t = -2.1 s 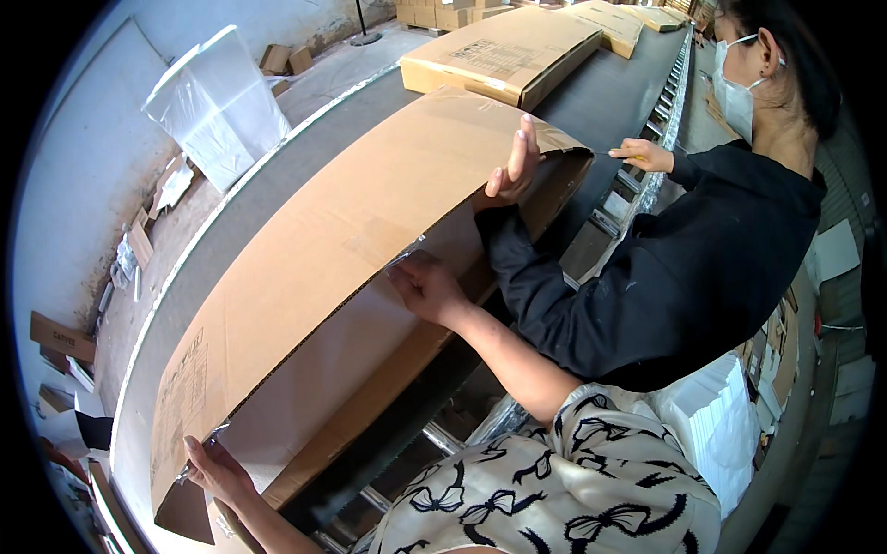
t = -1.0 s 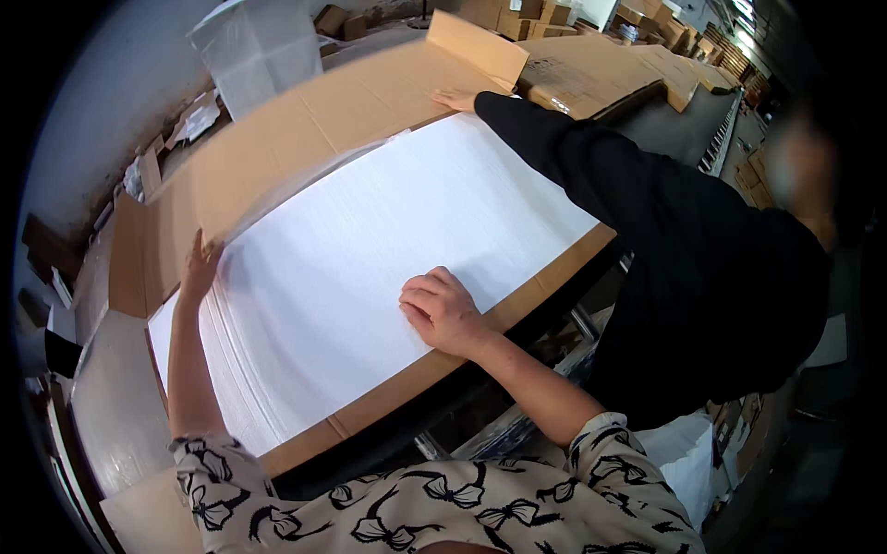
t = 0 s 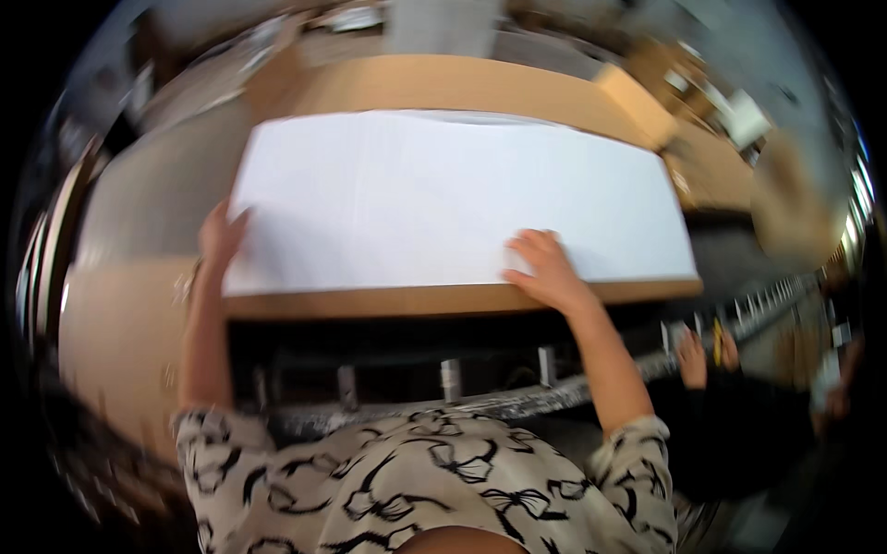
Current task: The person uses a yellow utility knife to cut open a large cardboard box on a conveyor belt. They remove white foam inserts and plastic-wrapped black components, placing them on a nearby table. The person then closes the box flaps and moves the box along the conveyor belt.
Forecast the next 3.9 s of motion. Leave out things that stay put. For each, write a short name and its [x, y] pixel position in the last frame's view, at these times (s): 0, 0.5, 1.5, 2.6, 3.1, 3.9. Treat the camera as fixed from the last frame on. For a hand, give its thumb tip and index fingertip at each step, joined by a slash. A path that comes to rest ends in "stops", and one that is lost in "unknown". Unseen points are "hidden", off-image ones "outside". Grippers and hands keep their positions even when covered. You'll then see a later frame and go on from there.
large white foam sheet: [457, 201] [475, 175] [455, 161] [151, 349] [168, 406] [168, 406]
plastic-wrapped black leg with bracket: hidden hidden hidden [443, 175] [443, 175] [412, 179]
left hand: [250, 211]/[240, 201] [184, 151]/[189, 136] [191, 333]/[195, 304] [189, 490]/[169, 492] [434, 258]/[430, 235] [445, 254]/[429, 237]
right hand: [512, 275]/[516, 246] [493, 271]/[514, 217] [664, 169]/[652, 140] [565, 266]/[556, 235] [580, 189]/[574, 170] [519, 178]/[513, 153]

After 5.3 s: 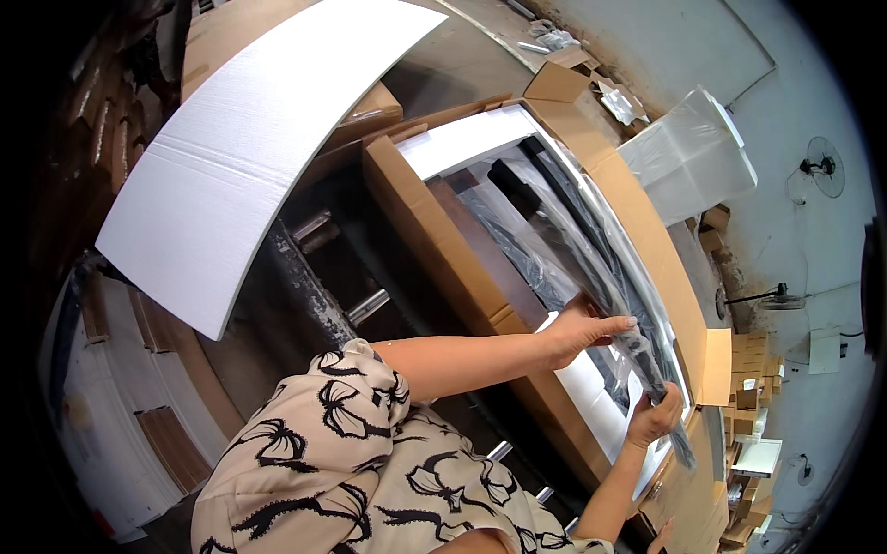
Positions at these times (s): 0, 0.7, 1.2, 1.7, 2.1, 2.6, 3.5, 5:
plastic-wrapped black leg with bracket: [596, 284] [564, 300] [580, 300] [579, 269] [557, 214] [557, 214] hidden hidden
left hand: [629, 324]/[618, 300] [576, 366]/[613, 326] [592, 345]/[594, 324] [521, 348]/[526, 334] [287, 443]/[284, 437] [211, 395]/[211, 391] [97, 310]/[85, 297] [71, 319]/[77, 321]
right hand: [654, 387]/[668, 383] [624, 409]/[639, 402] [609, 386]/[628, 380] [598, 336]/[612, 334] [583, 337]/[593, 319] [524, 379]/[539, 367] [216, 364]/[215, 356] [94, 290]/[76, 288]

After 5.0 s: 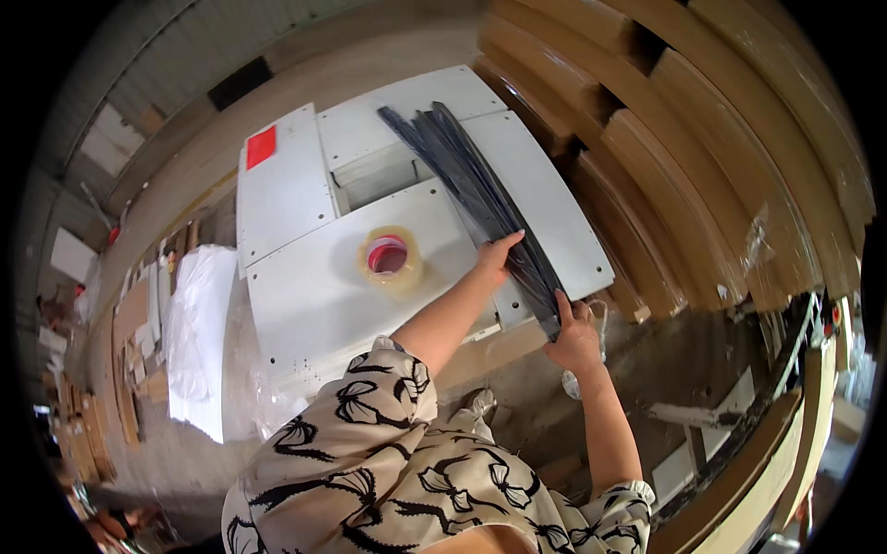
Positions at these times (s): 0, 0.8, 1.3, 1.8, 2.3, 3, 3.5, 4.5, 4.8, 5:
bundle of plastic-wrapped black bars: [482, 201] [493, 253] [488, 237] [466, 231] [490, 228] [437, 169] [485, 266] hidden hidden hidden
left hand: [519, 232]/[514, 233] [492, 256]/[488, 251] [492, 219]/[479, 209] [462, 213]/[455, 206] [503, 256]/[487, 233] [461, 177]/[434, 145] [467, 222]/[454, 158] unknown
right hand: [554, 343]/[565, 287] [530, 319]/[543, 314] [533, 343]/[544, 306] [534, 301]/[560, 294] [532, 289]/[551, 297] [494, 362]/[505, 334] [583, 462]/[644, 430] unknown

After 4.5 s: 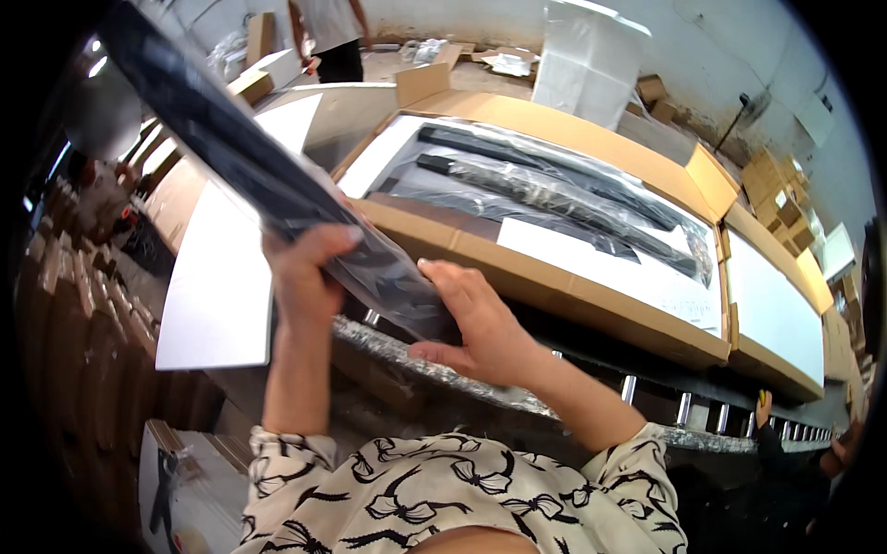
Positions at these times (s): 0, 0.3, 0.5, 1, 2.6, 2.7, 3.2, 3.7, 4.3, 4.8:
bundle of plastic-wrapped black bars: [277, 194] [492, 92] [547, 188] [536, 179] [583, 183] stops
left hand: [333, 239]/[319, 189] [436, 164]/[440, 116] [476, 195]/[501, 165] [509, 177]/[522, 174] [463, 176]/[466, 155] [457, 168]/[461, 147] [500, 185]/[504, 170] [594, 344]/[602, 318] [604, 333]/[603, 312] [615, 520]/[615, 515]
right hand: [414, 348]/[432, 262] [602, 148]/[635, 70] [657, 224]/[655, 166] [644, 232]/[645, 196] [635, 244]/[648, 236] [588, 357]/[599, 350] outside [589, 530]/[584, 531] outside outside

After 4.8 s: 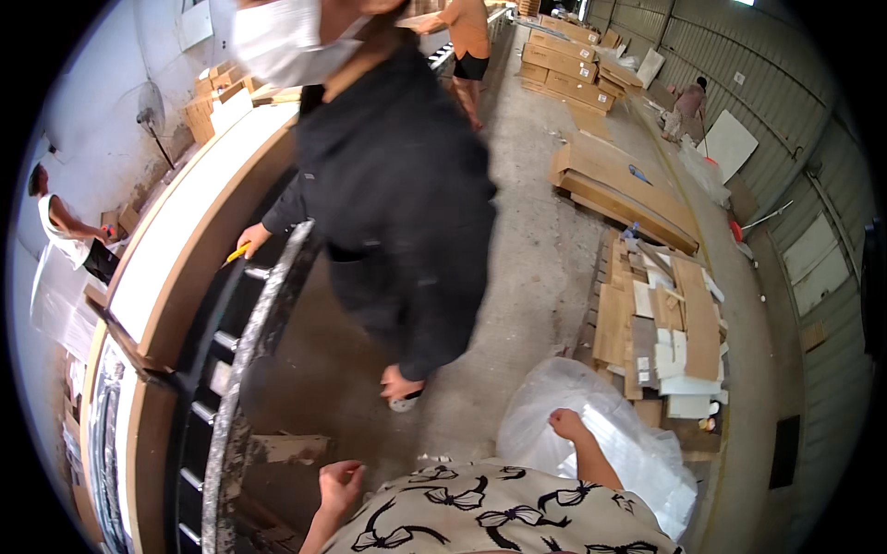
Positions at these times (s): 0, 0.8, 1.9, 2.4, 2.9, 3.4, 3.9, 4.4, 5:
single plastic-wrapped black bar: hidden hidden [536, 29] [536, 29] [536, 29] [534, 32] [514, 26] [505, 10] [506, 14]
left hand: [361, 471]/[356, 468] [507, 164]/[505, 166] [521, 55]/[520, 57] [500, 43]/[501, 45] [503, 31]/[502, 33] [477, 25]/[476, 27] [496, 19]/[497, 20] [503, 9]/[505, 11] [505, 14]/[506, 16]
right hand: [547, 421]/[549, 418] [599, 292]/[601, 300] [587, 133]/[589, 138] [537, 58]/[535, 59] [549, 42]/[550, 41] [538, 35]/[538, 34] [525, 25]/[524, 27] [514, 16]/[515, 16] [511, 18]/[512, 18]

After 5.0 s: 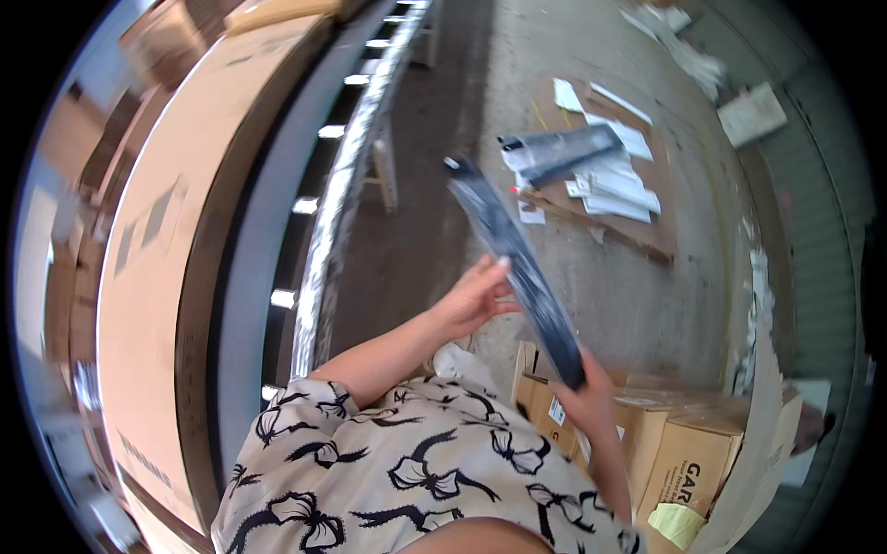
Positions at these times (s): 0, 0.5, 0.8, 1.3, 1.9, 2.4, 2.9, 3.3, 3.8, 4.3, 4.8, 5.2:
single plastic-wrapped black bar: [524, 277] [503, 156] [507, 135] [489, 154] [492, 145] [553, 107] [640, 172] [695, 373] outside outside outside outside
black U-shaped frame in plastic bag: [565, 155] [565, 155] [565, 155] [563, 170] [572, 161] [613, 137] [630, 208] [690, 404] hidden hidden outside outside
left hand: [513, 271]/[523, 265] [505, 151]/[513, 163] [514, 138]/[515, 147] [497, 154]/[499, 161] [499, 142]/[498, 150] [559, 110]/[554, 110] [635, 155]/[653, 150] [734, 357]/[734, 372] unknown
right hand: [560, 381]/[574, 344] [562, 192]/[570, 183] [552, 192]/[552, 194] [566, 185]/[572, 194] [579, 177]/[579, 178] [608, 183]/[614, 191] [570, 232]/[583, 238] [449, 392]/[483, 430] outside outside outside outside

